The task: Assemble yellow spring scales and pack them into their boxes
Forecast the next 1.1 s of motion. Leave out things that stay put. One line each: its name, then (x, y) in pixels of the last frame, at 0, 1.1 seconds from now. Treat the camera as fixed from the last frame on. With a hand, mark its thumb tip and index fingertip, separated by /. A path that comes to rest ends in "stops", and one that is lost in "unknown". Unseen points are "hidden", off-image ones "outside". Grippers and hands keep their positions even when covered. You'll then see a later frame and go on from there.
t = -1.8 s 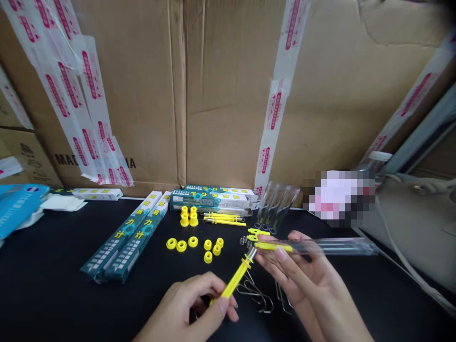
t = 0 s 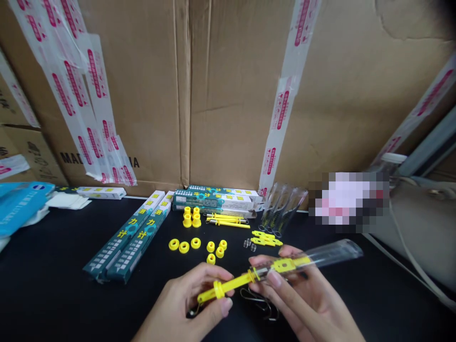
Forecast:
yellow spring rod assembly: (246, 278) (255, 260)
clear plastic scale tube: (313, 259) (328, 247)
left hand: (232, 304)/(232, 284) (223, 280)/(208, 283)
right hand: (270, 263)/(278, 252) (285, 253)/(292, 240)

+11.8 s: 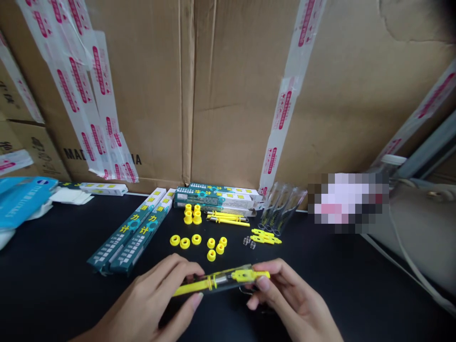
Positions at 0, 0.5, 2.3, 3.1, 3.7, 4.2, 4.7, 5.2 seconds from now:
yellow spring rod assembly: (216, 281) (236, 267) (223, 286) (216, 292) (207, 279) (199, 270) stops
clear plastic scale tube: (217, 281) (231, 270) (220, 288) (213, 294) (205, 281) (199, 271) stops
yellow flanged sleeve cap: (197, 218) (197, 218) (197, 218) (197, 218) (197, 218) (197, 218) (197, 218) (213, 214)
left hand: (190, 291)/(204, 279) (174, 288)/(208, 272) (202, 308)/(199, 281) (187, 306)/(187, 314) unknown
right hand: (254, 272)/(252, 276) (277, 249)/(272, 254) unknown

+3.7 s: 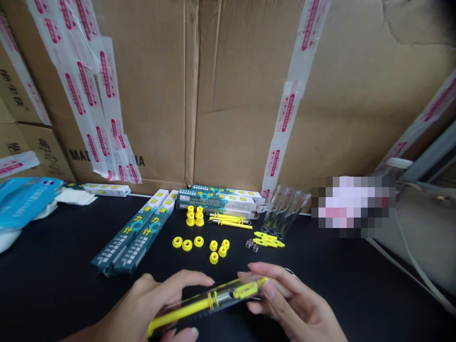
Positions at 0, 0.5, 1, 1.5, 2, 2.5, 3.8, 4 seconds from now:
yellow spring rod assembly: (210, 282) (202, 272) (203, 274) (202, 272) (203, 271) (205, 278) (203, 290) (204, 294)
clear plastic scale tube: (208, 283) (202, 273) (203, 275) (202, 272) (203, 272) (205, 278) (203, 290) (204, 294)
yellow flanged sleeve cap: (199, 219) (199, 219) (199, 219) (216, 216) (263, 262) (258, 269) (245, 285) (245, 289)

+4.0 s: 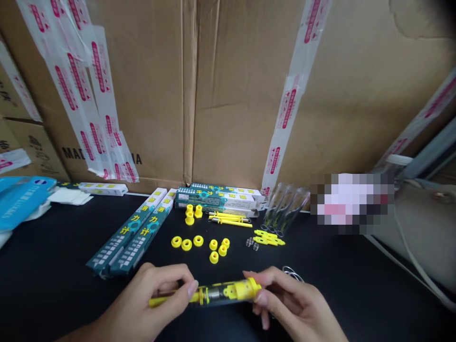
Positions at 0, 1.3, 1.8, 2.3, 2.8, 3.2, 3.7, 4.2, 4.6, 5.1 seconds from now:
yellow spring rod assembly: (204, 295) (207, 298) (206, 292) (206, 290) (204, 293) (203, 282) (206, 286) (205, 284) (204, 275) (205, 283)
clear plastic scale tube: (204, 295) (206, 299) (204, 293) (204, 290) (203, 293) (202, 283) (205, 286) (204, 284) (202, 276) (203, 283)
yellow flanged sleeve cap: (247, 290) (250, 291) (249, 287) (248, 284) (248, 288) (244, 273) (249, 280) (246, 276) (241, 265) (244, 276)
yellow round adjusting nut: (226, 243) (226, 243) (226, 243) (226, 243) (226, 243) (226, 243) (226, 243) (228, 247) (261, 252) (257, 270)
left hand: (200, 281)/(181, 311) (205, 302)/(193, 317) (203, 292)/(190, 310) (203, 285)/(202, 294) (203, 295)/(204, 303) (203, 281)/(197, 294) (202, 283)/(198, 298) (201, 283)/(197, 299) (201, 279)/(199, 284) (203, 286)/(201, 288)
right hand: (251, 287)/(244, 291) (253, 290)/(251, 299) (248, 296)/(246, 277) (247, 296)/(246, 271) (248, 292)/(247, 279) (252, 291)/(256, 249) (253, 256)/(240, 253) (231, 252)/(222, 246) (259, 252)/(255, 246) (257, 270)/(253, 265)

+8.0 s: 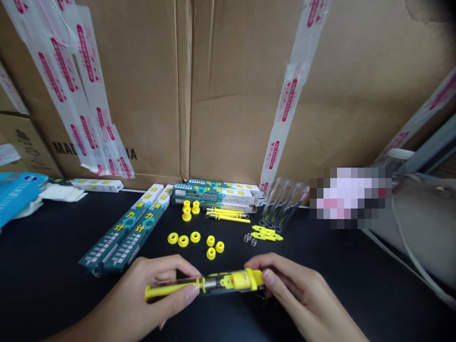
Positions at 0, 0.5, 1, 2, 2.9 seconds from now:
yellow spring rod assembly: (202, 284) (203, 279) (203, 280) (208, 279) (225, 291)
clear plastic scale tube: (200, 285) (201, 281) (200, 282) (203, 282) (219, 298)
yellow flanged sleeve cap: (244, 279) (245, 268) (243, 269) (247, 264) (259, 261)
yellow round adjusting nut: (258, 277) (258, 265) (257, 266) (260, 260) (271, 252)
left hand: (199, 284)/(199, 288) (194, 302)/(203, 280) (196, 297)/(201, 286) (193, 322)/(206, 275) outside/(215, 281)
right hand: (254, 272)/(247, 275) (252, 272)/(248, 262) (253, 271)/(249, 261) (254, 266)/(249, 257) (268, 256)/(255, 236)

